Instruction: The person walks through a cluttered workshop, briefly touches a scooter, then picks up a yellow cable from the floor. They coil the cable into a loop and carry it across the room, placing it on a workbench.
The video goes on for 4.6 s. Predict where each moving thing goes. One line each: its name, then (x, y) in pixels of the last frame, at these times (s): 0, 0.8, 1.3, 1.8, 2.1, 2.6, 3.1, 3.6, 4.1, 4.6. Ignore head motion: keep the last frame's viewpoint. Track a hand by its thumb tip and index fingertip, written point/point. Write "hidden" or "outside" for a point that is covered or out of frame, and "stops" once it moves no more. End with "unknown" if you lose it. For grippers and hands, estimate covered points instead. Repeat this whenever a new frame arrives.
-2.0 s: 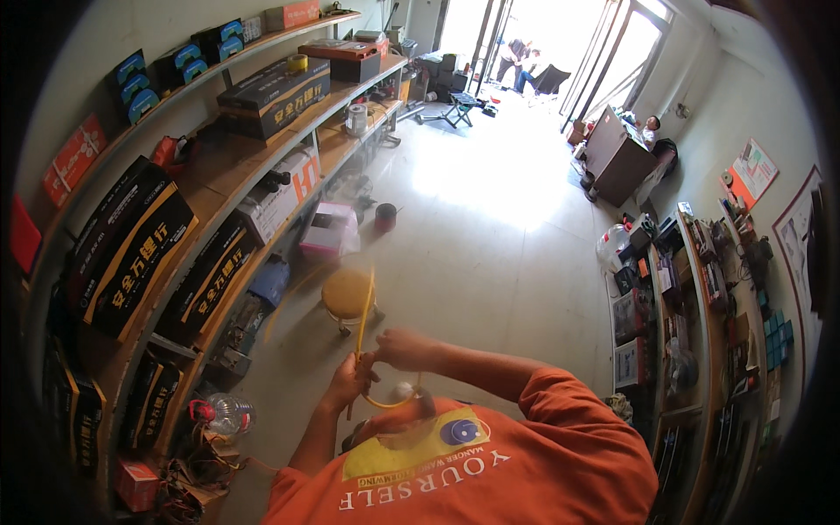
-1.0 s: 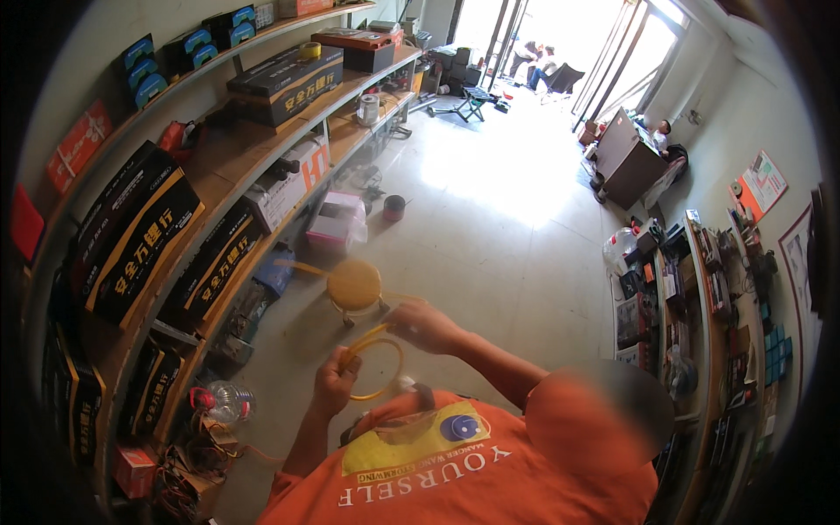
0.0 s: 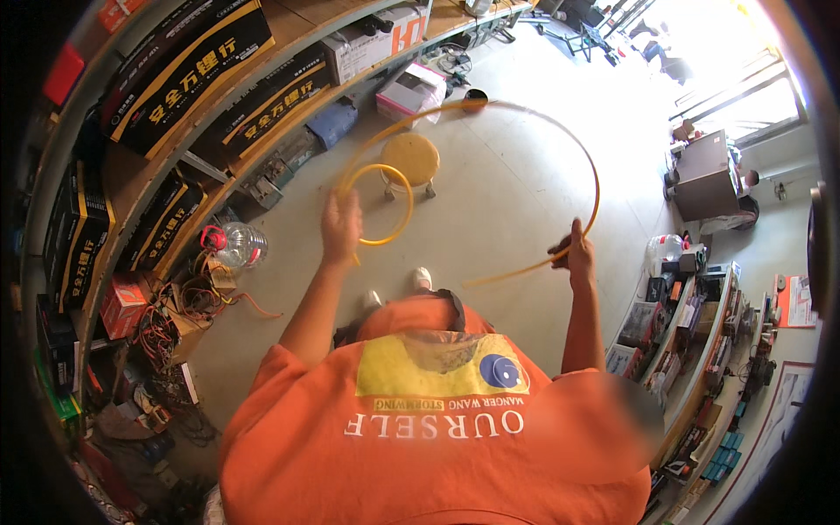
yellow cable: (391, 177) (407, 185) (422, 187) (367, 164) (315, 174) (363, 156) (400, 172) (424, 190) (429, 235) (411, 231)
left hand: (352, 189)/(351, 200) (365, 200)/(372, 206) (374, 198)/(383, 204) (334, 180)/(341, 186) (268, 184)/(275, 195) (322, 169)/(326, 178) (375, 186)/(375, 191) (396, 198)/(397, 200) (413, 217)/(415, 221) (367, 225)/(381, 223)
right hand: (577, 220)/(561, 244) (496, 170)/(493, 180) (452, 200)/(437, 184) (449, 232)/(442, 227) (523, 271)/(521, 273) (527, 261)/(514, 252) (508, 158)/(501, 149) (411, 222)/(413, 226) (450, 185)/(438, 174) (579, 85)/(578, 85)

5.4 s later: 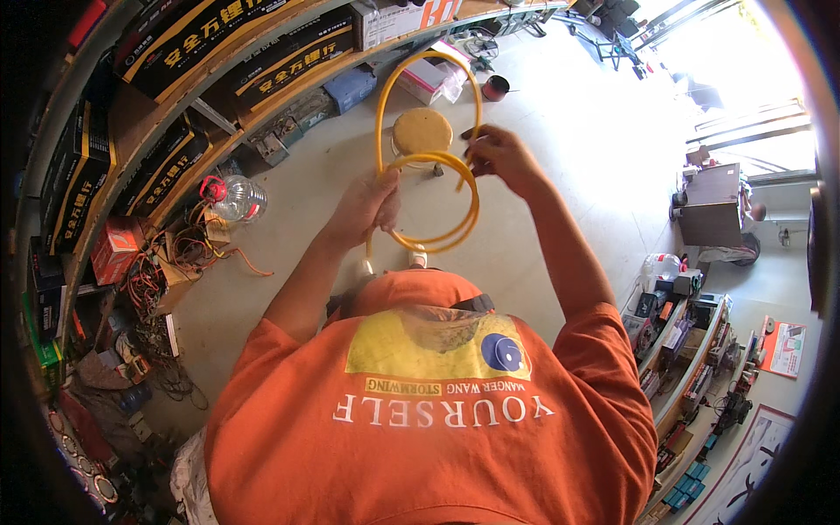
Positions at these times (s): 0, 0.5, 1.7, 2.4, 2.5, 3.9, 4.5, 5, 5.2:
yellow cable: (428, 177) (427, 157) (426, 179) (431, 156) (432, 156) (431, 145) (426, 147) (424, 143) (423, 153)
left hand: (391, 170)/(391, 192) (404, 165)/(398, 171) (370, 144)/(383, 174) (385, 144)/(390, 172) (387, 144)/(391, 173) (357, 134)/(379, 167) stops
right hand: (473, 138)/(463, 141) (445, 185)/(447, 166) (495, 162)/(485, 155) (443, 196)/(449, 188) (444, 196)/(450, 191) (475, 162)/(457, 153) (465, 185)/(458, 162) (458, 161)/(446, 157) (461, 154)/(468, 136)

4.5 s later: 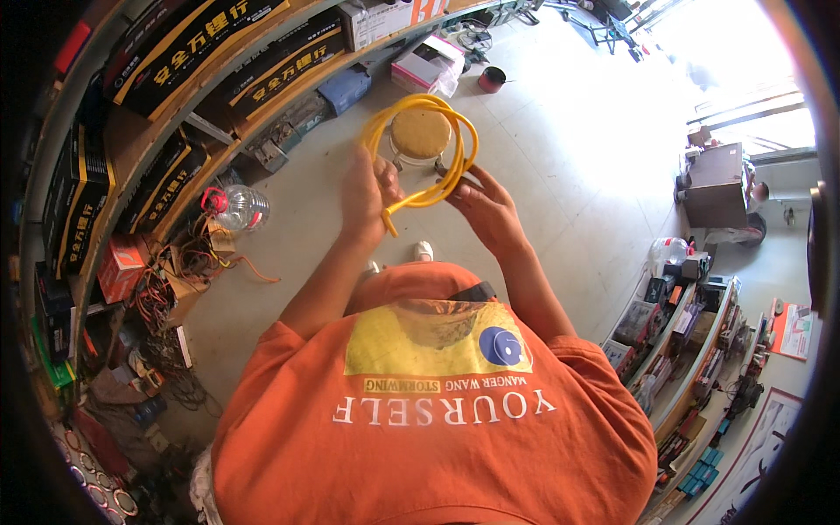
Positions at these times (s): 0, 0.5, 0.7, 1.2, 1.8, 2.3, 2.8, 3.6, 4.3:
yellow cable: (420, 150) (417, 146) (417, 157) (410, 163) (430, 157) (435, 172) (448, 178) (448, 168) (482, 157)
left hand: (358, 145)/(378, 173) (354, 142)/(377, 170) (353, 144)/(378, 173) (330, 148)/(379, 151) (376, 180)/(375, 157) (380, 171)/(391, 165) (414, 176)/(421, 170) (420, 174)/(436, 171) (422, 156)/(437, 153)
right hand: (463, 186)/(455, 162) (454, 161)/(442, 158) (457, 154)/(463, 135) (451, 178)/(444, 161) (469, 185)/(469, 165) (470, 184)/(454, 186) (467, 200)/(462, 203) (432, 215)/(443, 201) (441, 203)/(446, 198)

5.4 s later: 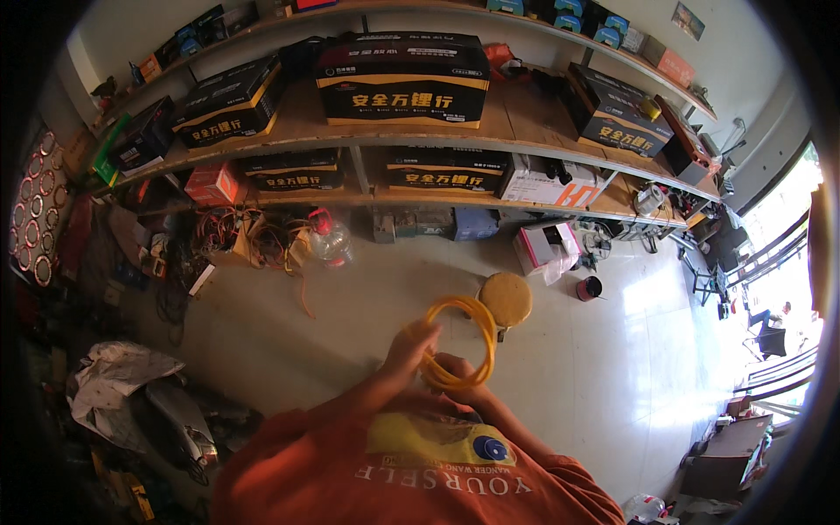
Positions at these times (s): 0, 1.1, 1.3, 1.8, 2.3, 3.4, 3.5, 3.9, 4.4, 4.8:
yellow cable: (457, 343) (338, 296) (348, 289) (364, 283) (354, 257) (446, 148) (455, 143) stops
left hand: (435, 325)/(431, 335) (313, 294)/(312, 303) (324, 289)/(326, 295) (338, 285)/(342, 284) (320, 263)/(326, 269) (420, 140)/(423, 145) (432, 135)/(434, 140) (436, 131)/(439, 136) stops
right hand: (427, 376)/(426, 370) (359, 283)/(366, 284) (358, 263)/(366, 268) (373, 257)/(378, 265) (366, 235)/(372, 245) (532, 134)/(534, 135) (546, 137)/(549, 136) (546, 149)/(549, 147) (549, 141)/(552, 137) (543, 135)/(543, 134)

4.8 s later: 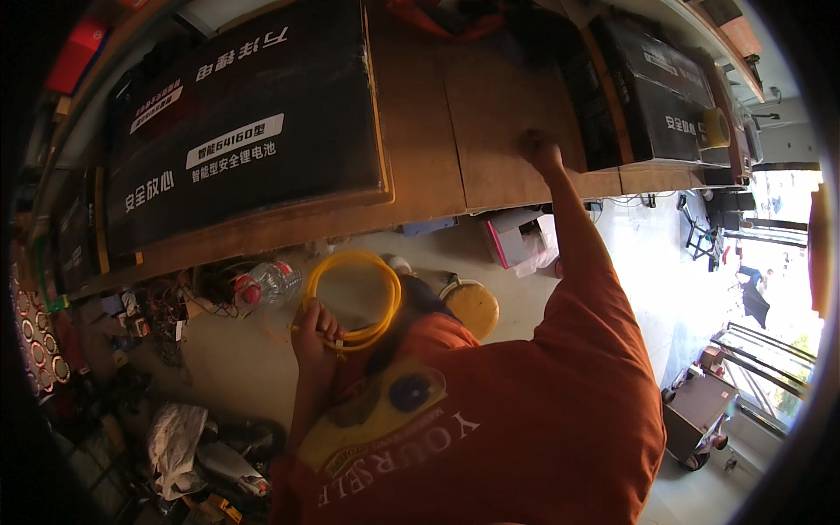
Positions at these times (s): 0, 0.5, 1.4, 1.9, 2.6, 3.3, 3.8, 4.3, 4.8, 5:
yellow cable: (352, 301) (376, 294) (425, 407) (499, 439) (578, 455) (660, 382) (706, 345) (729, 301) (728, 260) (736, 239)
small brownish metal part: (530, 140) (506, 198) (476, 442) (557, 470) (615, 482) (701, 398) (741, 363) (754, 315) (761, 275) (762, 253)
left hand: (313, 302)/(320, 310) (338, 292)/(341, 300) (400, 387)/(391, 399) (497, 436)/(487, 435) (586, 440)/(581, 437) (659, 364)/(656, 360) (700, 333)/(697, 331) (722, 293)/(719, 294) (728, 256)/(727, 258) (736, 238)/(735, 240)
right hand: (522, 141)/(523, 133) (524, 172)/(493, 164) (498, 392)/(485, 381) (532, 436)/(520, 427) (600, 461)/(600, 454) (680, 385)/(678, 382) (723, 348)/(719, 345) (744, 306)/(741, 300) (746, 269)/(741, 265) (747, 246)/(742, 242)

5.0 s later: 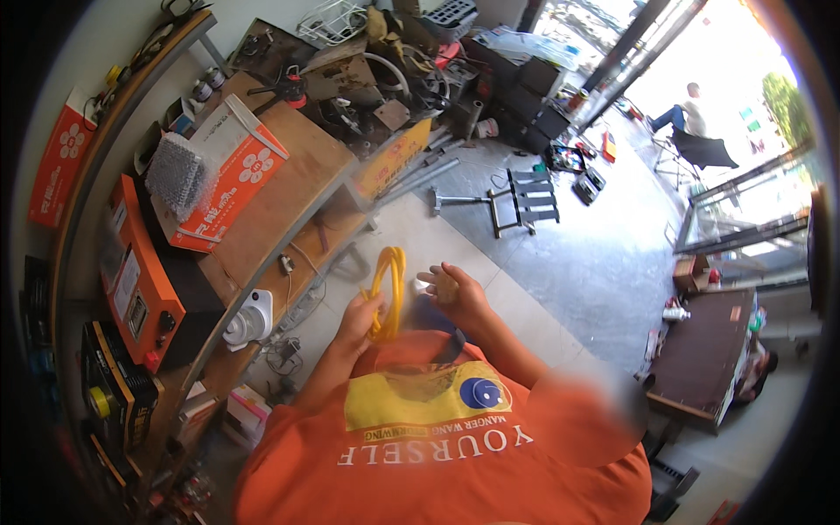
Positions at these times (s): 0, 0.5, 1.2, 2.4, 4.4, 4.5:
yellow cable: (387, 294) (367, 232) (352, 188) (323, 182) outside outside
small brownish metal part: (446, 287) (408, 175) (335, 138) hidden hidden hidden
left hand: (381, 293)/(385, 298) (354, 231)/(358, 235) (340, 188)/(344, 192) (329, 213)/(337, 216) outside outside
right hand: (445, 264)/(429, 267) (402, 158)/(396, 165) (343, 131)/(339, 134) (352, 149)/(337, 171) outside outside

